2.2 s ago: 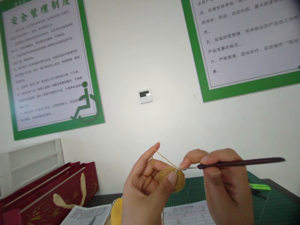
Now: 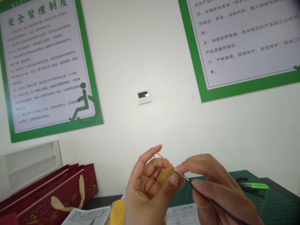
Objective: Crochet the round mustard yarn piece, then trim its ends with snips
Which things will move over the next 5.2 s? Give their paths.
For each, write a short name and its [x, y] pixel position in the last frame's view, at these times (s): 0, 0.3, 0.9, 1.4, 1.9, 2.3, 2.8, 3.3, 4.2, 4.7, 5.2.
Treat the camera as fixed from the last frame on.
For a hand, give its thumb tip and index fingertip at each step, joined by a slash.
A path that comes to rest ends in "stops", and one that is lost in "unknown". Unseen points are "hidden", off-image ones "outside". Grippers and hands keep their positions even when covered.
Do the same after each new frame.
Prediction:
round mustard crochet piece: [171, 177] [170, 177] [170, 174] [176, 180] [181, 192] [183, 204] [175, 181] [187, 183] [180, 174] [176, 171] [172, 175]
crochet hook with dark red handle: [217, 204] [223, 195] [237, 188] [186, 159] [189, 160] [196, 161] [189, 160] [192, 157] [210, 163] [215, 162] [206, 194]
left hand: [180, 173]/[159, 148] [182, 174]/[159, 145] [175, 166]/[142, 140] [175, 168]/[150, 140] [182, 181]/[156, 138] [182, 196]/[165, 141] [181, 176]/[157, 140] [132, 155]/[137, 178] [182, 171]/[151, 138] [178, 171]/[147, 139] [180, 170]/[144, 139]
right hand: [192, 189]/[193, 186] [188, 180]/[190, 178] [199, 176]/[199, 175] [187, 150]/[185, 164] [192, 153]/[186, 162] [197, 153]/[192, 163] [185, 158]/[183, 167] [197, 152]/[190, 158] [201, 164]/[197, 165] [208, 164]/[202, 163] [186, 177]/[187, 183]

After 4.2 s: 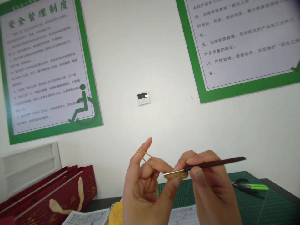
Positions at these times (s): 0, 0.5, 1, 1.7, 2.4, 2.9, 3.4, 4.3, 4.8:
round mustard crochet piece: [176, 176] [171, 173] [168, 177] [179, 197] [169, 177] [168, 176] [167, 176] [169, 178] [176, 181]
crochet hook with dark red handle: [205, 165] [210, 164] [201, 196] [193, 162] [212, 162] [230, 166] [234, 188] [192, 190] [204, 155]
left hand: [178, 173]/[148, 140] [175, 172]/[143, 141] [176, 172]/[141, 141] [176, 184]/[158, 143] [174, 173]/[149, 146] [174, 173]/[150, 148] [174, 174]/[149, 147] [178, 173]/[150, 145] [176, 173]/[145, 142]
right hand: [196, 166]/[192, 167] [203, 166]/[197, 165] [182, 179]/[182, 185] [197, 155]/[193, 174] [200, 166]/[199, 166] [209, 167]/[211, 168] [205, 183]/[202, 177] [186, 176]/[186, 184] [198, 153]/[195, 164]

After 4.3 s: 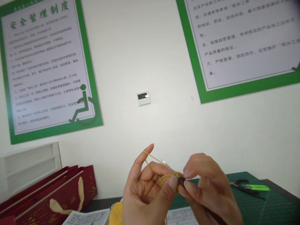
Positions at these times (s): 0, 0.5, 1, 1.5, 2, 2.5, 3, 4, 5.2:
round mustard crochet piece: [170, 179] [176, 183] [178, 184] [185, 195] [180, 188] [170, 176] [168, 176] [166, 177] [176, 181]
crochet hook with dark red handle: [192, 191] [204, 156] [189, 162] [219, 184] [192, 163] [211, 160] [226, 164] [222, 205] [189, 162]
left hand: [179, 174]/[151, 146] [176, 174]/[145, 143] [176, 174]/[150, 144] [182, 184]/[165, 147] [178, 178]/[161, 148] [178, 174]/[158, 149] [177, 173]/[157, 151] [178, 175]/[157, 151] [176, 174]/[157, 148]
right hand: [187, 178]/[187, 186] [199, 154]/[196, 165] [185, 156]/[187, 170] [199, 178]/[202, 179] [191, 157]/[189, 169] [203, 160]/[198, 162] [207, 165]/[206, 167] [200, 190]/[196, 186] [184, 154]/[187, 168]

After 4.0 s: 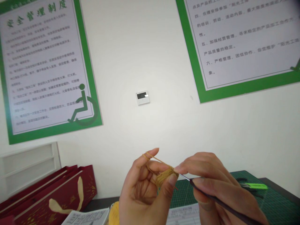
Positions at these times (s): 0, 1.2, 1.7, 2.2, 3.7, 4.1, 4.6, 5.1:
round mustard crochet piece: [165, 176] [175, 179] [185, 194] [173, 179] [171, 182] [168, 177] [176, 181] [187, 192]
crochet hook with dark red handle: [220, 202] [188, 161] [218, 173] [204, 163] [214, 188] [213, 198] [188, 160] [227, 193]
left hand: [177, 174]/[156, 151] [175, 172]/[156, 147] [179, 182]/[168, 148] [181, 176]/[163, 151] [179, 178]/[160, 150] [177, 172]/[154, 147] [180, 175]/[163, 150] [186, 185]/[174, 151]
right hand: [198, 188]/[194, 184] [183, 153]/[186, 167] [206, 174]/[204, 173] [191, 164]/[189, 164] [186, 179]/[188, 182] [188, 179]/[187, 182] [186, 151]/[187, 167] [197, 187]/[198, 191]

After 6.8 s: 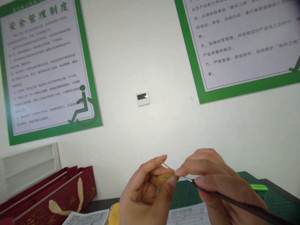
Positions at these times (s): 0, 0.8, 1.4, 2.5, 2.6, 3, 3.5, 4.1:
round mustard crochet piece: [165, 179] [168, 177] [173, 179] [174, 183] [172, 181] [169, 179] [168, 179] [175, 185]
crochet hook with dark red handle: [230, 201] [195, 197] [195, 164] [202, 167] [206, 164] [217, 161] [239, 186] [215, 195]
left hand: [178, 175]/[162, 158] [178, 175]/[160, 152] [175, 175]/[160, 154] [183, 182]/[169, 161] [182, 180]/[167, 159] [180, 177]/[166, 159] [180, 175]/[167, 161] [178, 180]/[164, 155]
right hand: [200, 191]/[195, 189] [181, 181]/[179, 188] [186, 157]/[190, 167] [191, 169]/[188, 169] [196, 166]/[192, 166] [206, 165]/[201, 165] [206, 180]/[201, 177] [186, 185]/[188, 188]

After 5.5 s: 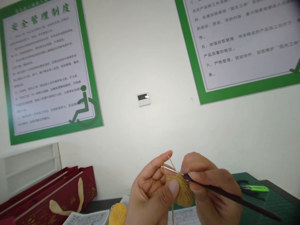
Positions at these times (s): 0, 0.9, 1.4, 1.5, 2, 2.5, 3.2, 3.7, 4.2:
round mustard crochet piece: [182, 190] [181, 192] [174, 178] [172, 178] [169, 179] [168, 180] [166, 176] [175, 180] [184, 192]
crochet hook with dark red handle: [220, 192] [196, 161] [207, 165] [207, 164] [230, 167] [209, 202] [197, 195] [193, 164] [221, 194]
left hand: [181, 183]/[168, 153] [182, 188]/[171, 163] [182, 178]/[166, 156] [180, 179]/[166, 158] [179, 178]/[168, 161] [181, 178]/[166, 161] [176, 172]/[160, 153] [179, 175]/[164, 155] [184, 184]/[174, 158]
right hand: [194, 180]/[192, 178] [197, 151]/[194, 171] [195, 167]/[193, 167] [198, 166]/[194, 166] [208, 169]/[205, 170] [196, 192]/[196, 208] [183, 183]/[183, 185] [186, 157]/[189, 168] [194, 184]/[192, 183]

